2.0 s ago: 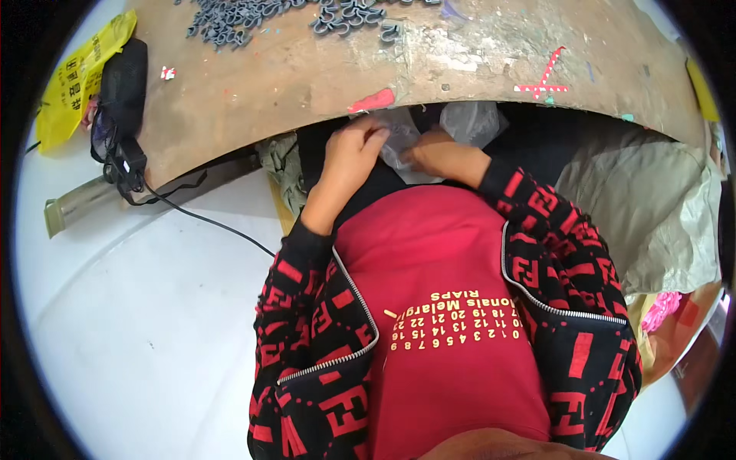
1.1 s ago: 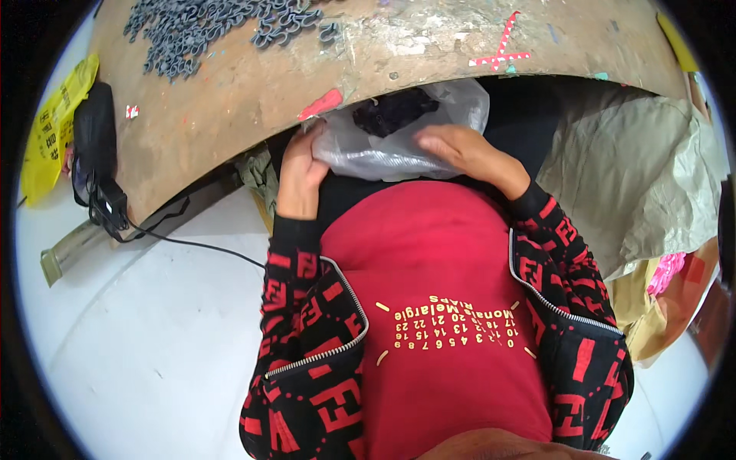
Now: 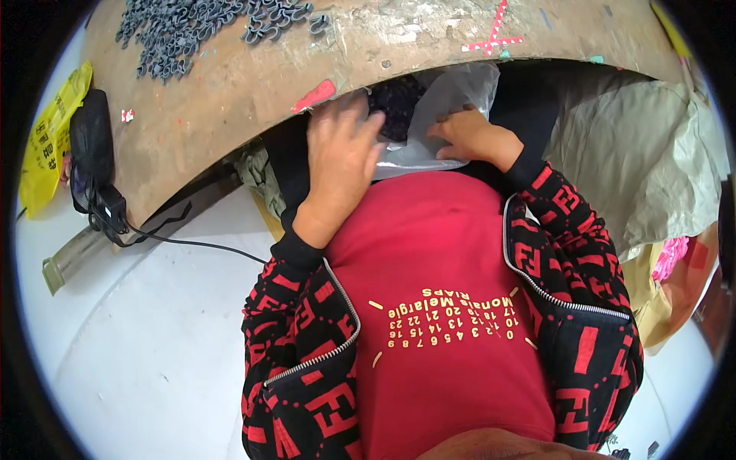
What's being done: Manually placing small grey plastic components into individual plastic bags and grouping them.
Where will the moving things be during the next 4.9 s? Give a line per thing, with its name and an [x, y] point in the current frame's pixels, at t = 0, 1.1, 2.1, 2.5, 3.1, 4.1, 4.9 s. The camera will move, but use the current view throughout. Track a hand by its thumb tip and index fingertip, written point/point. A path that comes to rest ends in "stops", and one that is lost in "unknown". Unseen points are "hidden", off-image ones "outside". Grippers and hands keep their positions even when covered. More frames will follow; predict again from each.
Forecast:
grey plastic clip: [319, 23] [319, 23] [441, 16] [422, 15] [418, 18] [424, 19] [418, 22]
translucent purple suction cup: outside outside outside [368, 26] [396, 33] [401, 38] [396, 31]
left hand: [375, 148]/[374, 112] [421, 155]/[425, 143] outside [381, 30]/[374, 28] [390, 39]/[396, 35] [372, 32]/[394, 34] [393, 29]/[394, 40]
right hand: [442, 156]/[436, 140] [403, 21]/[397, 8] [443, 27]/[439, 8] [436, 21]/[424, 3] [428, 30]/[425, 14] [435, 28]/[418, 5] [429, 32]/[423, 11]

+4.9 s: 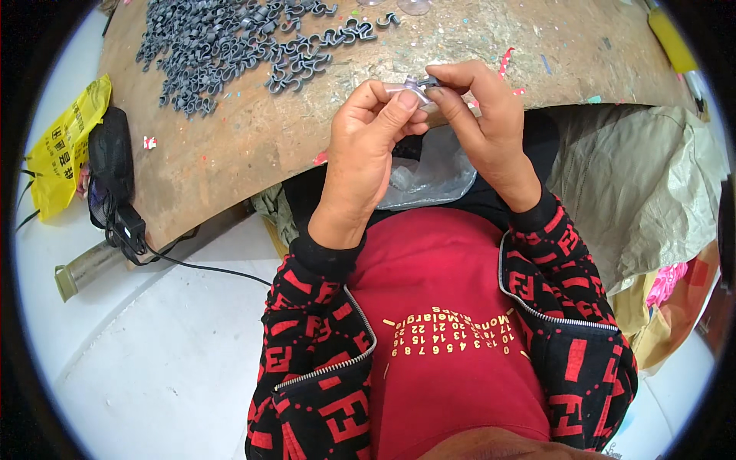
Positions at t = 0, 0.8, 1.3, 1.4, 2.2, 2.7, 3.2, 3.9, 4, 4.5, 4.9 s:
grey plastic clip: [428, 83] [430, 83] [422, 87] [421, 88] [427, 93] [444, 83] [422, 98] [424, 118] [420, 106] [410, 91] [408, 97]
translucent purple suction cup: [408, 91] [396, 90] [409, 101] [406, 102] [402, 105] [405, 110] [405, 113] [418, 127] [410, 110] [399, 95] [393, 102]
left hand: [406, 91]/[406, 101] [401, 103]/[392, 100] [404, 104]/[391, 88] [401, 96]/[387, 81] [407, 106]/[404, 88] [407, 110]/[411, 102] [400, 115]/[401, 107] [420, 129]/[424, 135] [406, 113]/[407, 106] [394, 106]/[400, 85] [398, 109]/[392, 97]
right hand: [438, 90]/[432, 70] [441, 94]/[431, 72] [429, 96]/[424, 73] [432, 96]/[426, 75] [437, 103]/[427, 78] [454, 93]/[443, 69] [432, 106]/[425, 84] [435, 121]/[431, 110] [432, 113]/[429, 99] [417, 94]/[417, 77] [416, 103]/[423, 90]

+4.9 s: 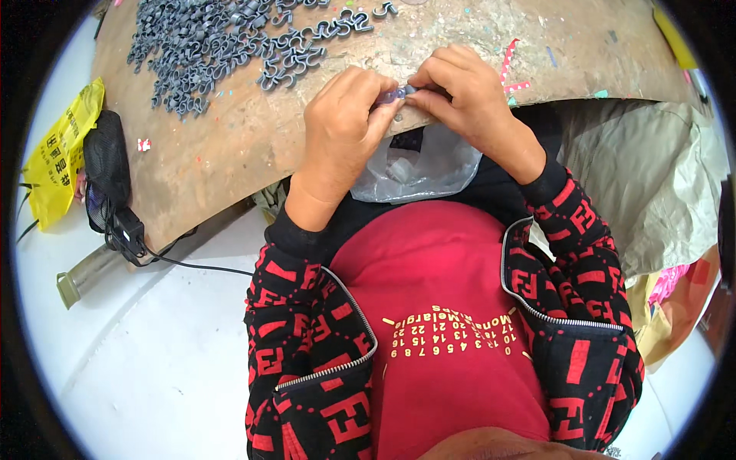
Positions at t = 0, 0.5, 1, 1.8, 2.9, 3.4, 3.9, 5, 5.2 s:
grey plastic clip: [406, 91] [399, 93] [406, 99] [442, 156] hidden hidden hidden hidden hidden
translucent purple suction cup: [391, 97] [385, 93] [400, 101] [428, 163] hidden hidden hidden hidden hidden
grey plastic clip: [384, 10] [384, 10] [384, 10] [384, 10] [384, 10] [392, 8] [418, 73] [423, 106] [425, 102]
translucent purple suction cup: outside outside outside outside [389, 61] [342, 78] [380, 96] [384, 104] [388, 107]
left hand: [396, 104]/[389, 91] [397, 104]/[391, 84] [401, 106]/[393, 95] [418, 168]/[414, 151] [403, 84]/[379, 40] [328, 83]/[338, 71] [351, 89]/[383, 78] [400, 115]/[386, 84] [405, 119]/[391, 85]
right hand: [415, 97]/[422, 83] [418, 95]/[415, 79] [420, 96]/[419, 84] [446, 65]/[440, 47] [410, 53]/[407, 52] [404, 9]/outside [427, 74]/[427, 53] [433, 106]/[425, 83] [429, 105]/[423, 84]

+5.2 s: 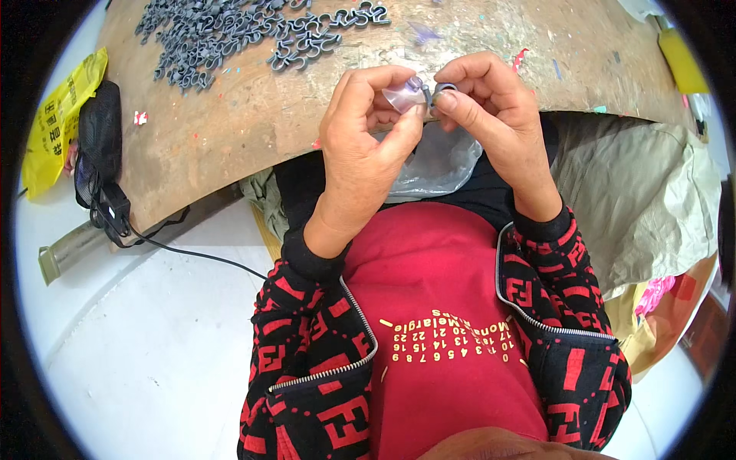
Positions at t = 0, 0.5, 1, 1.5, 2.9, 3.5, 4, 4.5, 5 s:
grey plastic clip: [442, 93] [435, 110] [443, 102] [450, 95] [450, 92] [439, 108] [436, 103] [426, 101] [444, 99]
translucent purple suction cup: [405, 94] [391, 91] [415, 103] [417, 108] [420, 111] [418, 112] [412, 106] [410, 104] [406, 97]
left hand: [416, 111]/[406, 76] [403, 95]/[402, 71] [417, 107]/[421, 86] [416, 114]/[421, 107] [415, 110]/[426, 111] [409, 109]/[421, 108] [416, 111]/[417, 97] [379, 81]/[404, 85] [401, 95]/[403, 88]
right hand: [443, 98]/[439, 78] [446, 103]/[439, 84] [454, 94]/[445, 83] [455, 84]/[450, 83] [459, 80]/[450, 77] [445, 93]/[440, 93] [441, 85]/[430, 82] [428, 97]/[421, 81] [444, 116]/[434, 90]

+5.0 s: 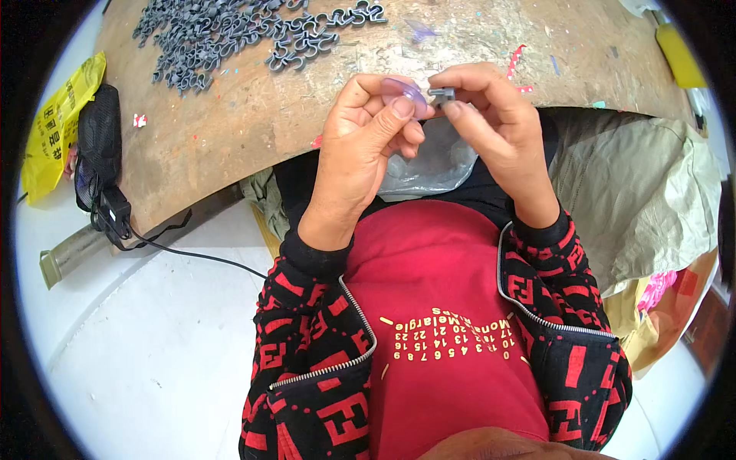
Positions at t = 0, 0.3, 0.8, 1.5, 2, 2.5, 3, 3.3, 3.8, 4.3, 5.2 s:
grey plastic clip: [442, 95] [432, 106] [443, 104] [432, 117] [420, 110] [411, 90] hidden hidden hidden hidden hidden
translucent purple suction cup: [404, 94] [417, 116] [407, 116] [424, 125] [408, 114] [399, 94] hidden hidden hidden hidden hidden
translucent purple suction cup: [420, 31] [420, 31] [420, 31] [420, 31] [420, 31] [420, 31] [420, 31] [420, 31] [420, 31] [420, 31] [409, 90]
left hand: [399, 93]/[401, 86] [418, 111]/[416, 105] [403, 105]/[422, 117] [416, 122]/[418, 128] [406, 121]/[406, 117] [404, 110]/[403, 89] [403, 113]/[411, 103] [404, 108]/[407, 102] [409, 106]/[411, 101] [411, 143]/[414, 131] [380, 88]/[382, 64]
right hand: [443, 113]/[432, 87] [444, 111]/[429, 88] [455, 112]/[444, 81] [446, 122]/[440, 101] [444, 128]/[427, 107] [422, 97]/[423, 83] [427, 106]/[423, 92] [433, 108]/[429, 94] [435, 105]/[433, 92] [434, 101]/[434, 81] [430, 78]/[424, 74]

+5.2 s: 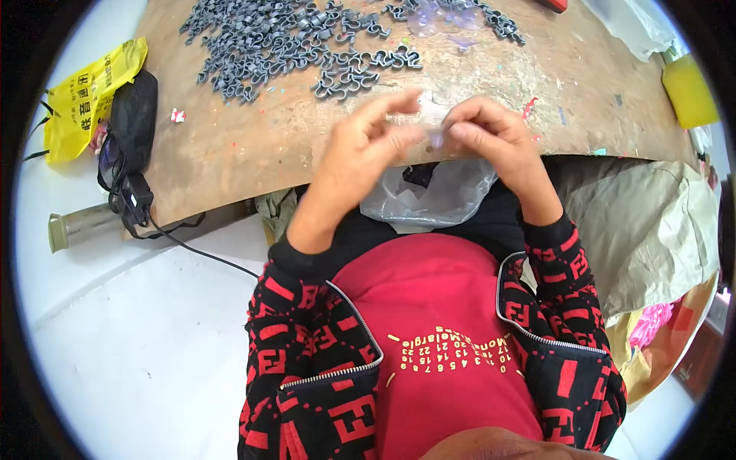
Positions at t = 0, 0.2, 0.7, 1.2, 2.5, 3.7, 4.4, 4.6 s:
translucent purple suction cup: [437, 133] [404, 131] [383, 127] [400, 126] [425, 137] [434, 157] [426, 160] [425, 160]
grey plastic clip: [413, 61] [413, 61] [428, 66] [453, 84] [443, 126] [446, 142] [456, 142] [448, 146]
left hand: [413, 129]/[416, 107] [405, 136]/[405, 132] [380, 128]/[378, 132] [401, 129]/[397, 127] [423, 136]/[423, 122] [430, 156]/[431, 151] [421, 153]/[435, 166] [421, 155]/[434, 165]
right hand: [455, 124]/[450, 120] [432, 107]/[433, 96] [425, 73]/[420, 47] [458, 87]/[450, 70] [450, 135]/[444, 110] [454, 145]/[448, 123] [461, 153]/[446, 133] [456, 153]/[446, 131]

